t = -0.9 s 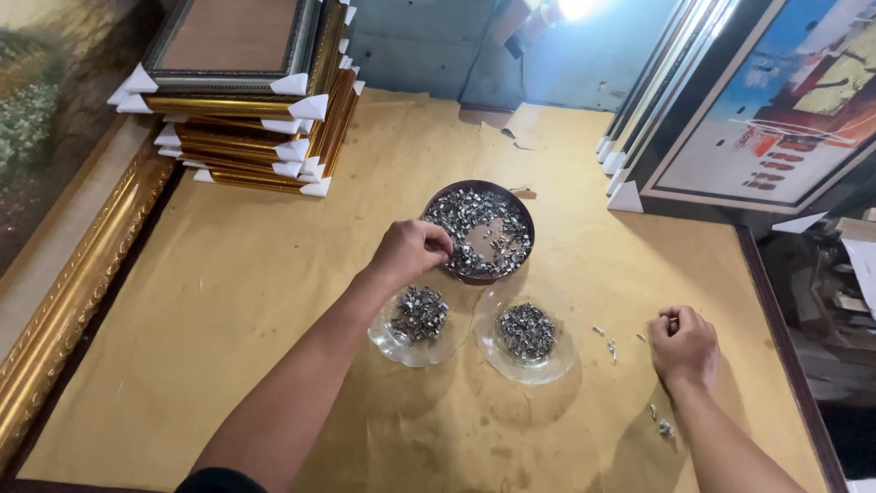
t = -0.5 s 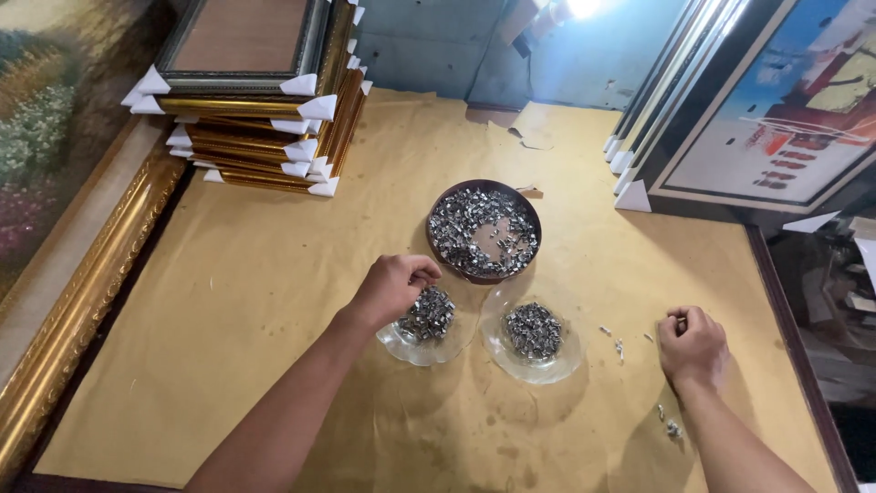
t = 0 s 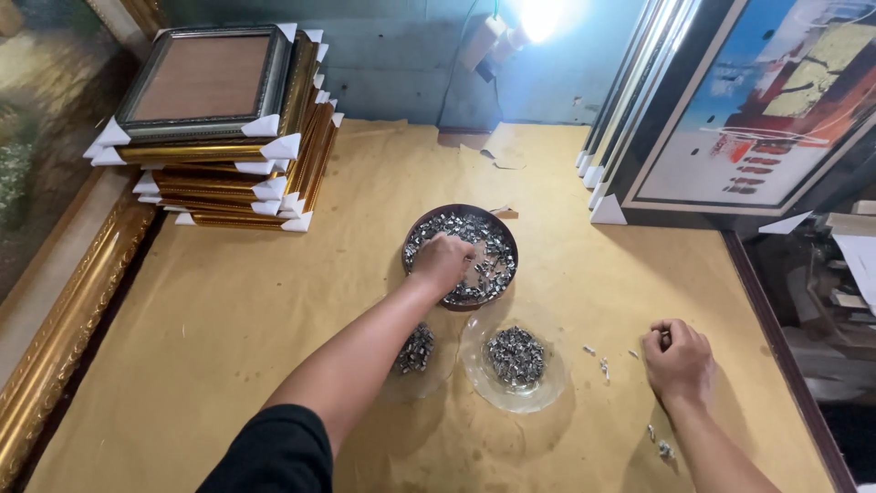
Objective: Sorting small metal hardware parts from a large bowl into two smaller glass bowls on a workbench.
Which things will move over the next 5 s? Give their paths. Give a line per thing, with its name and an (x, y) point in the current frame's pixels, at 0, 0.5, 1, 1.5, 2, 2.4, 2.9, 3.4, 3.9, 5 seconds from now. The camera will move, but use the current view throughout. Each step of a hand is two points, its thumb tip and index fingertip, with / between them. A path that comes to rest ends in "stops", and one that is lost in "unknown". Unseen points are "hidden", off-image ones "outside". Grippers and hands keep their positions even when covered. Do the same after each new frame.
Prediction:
small silver metal hardware piece: hidden hidden hidden hidden (462, 242) (461, 295) hidden hidden hidden hidden
left hand: (462, 260)/(472, 262) (464, 258)/(466, 259) (470, 250)/(479, 260) (466, 251)/(486, 258) (462, 249)/(463, 252) (457, 300)/(464, 293) (472, 261)/(483, 252) (473, 267)/(477, 268) (482, 269)/(482, 275) (485, 300)/(485, 296)

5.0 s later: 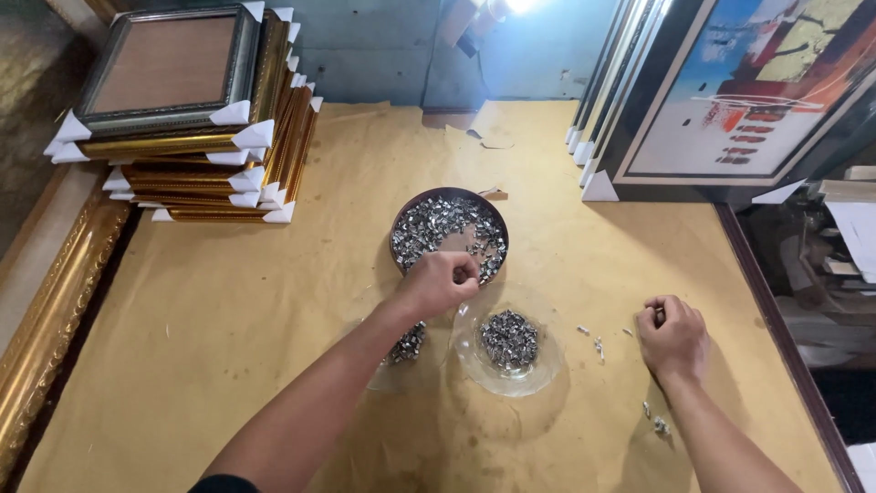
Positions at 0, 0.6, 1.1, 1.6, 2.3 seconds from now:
small silver metal hardware piece: (468, 279) (383, 315) hidden hidden hidden
left hand: (476, 287)/(476, 284) (379, 318)/(387, 313) (410, 301)/(412, 297) (478, 243)/(466, 261) (457, 248)/(471, 257)

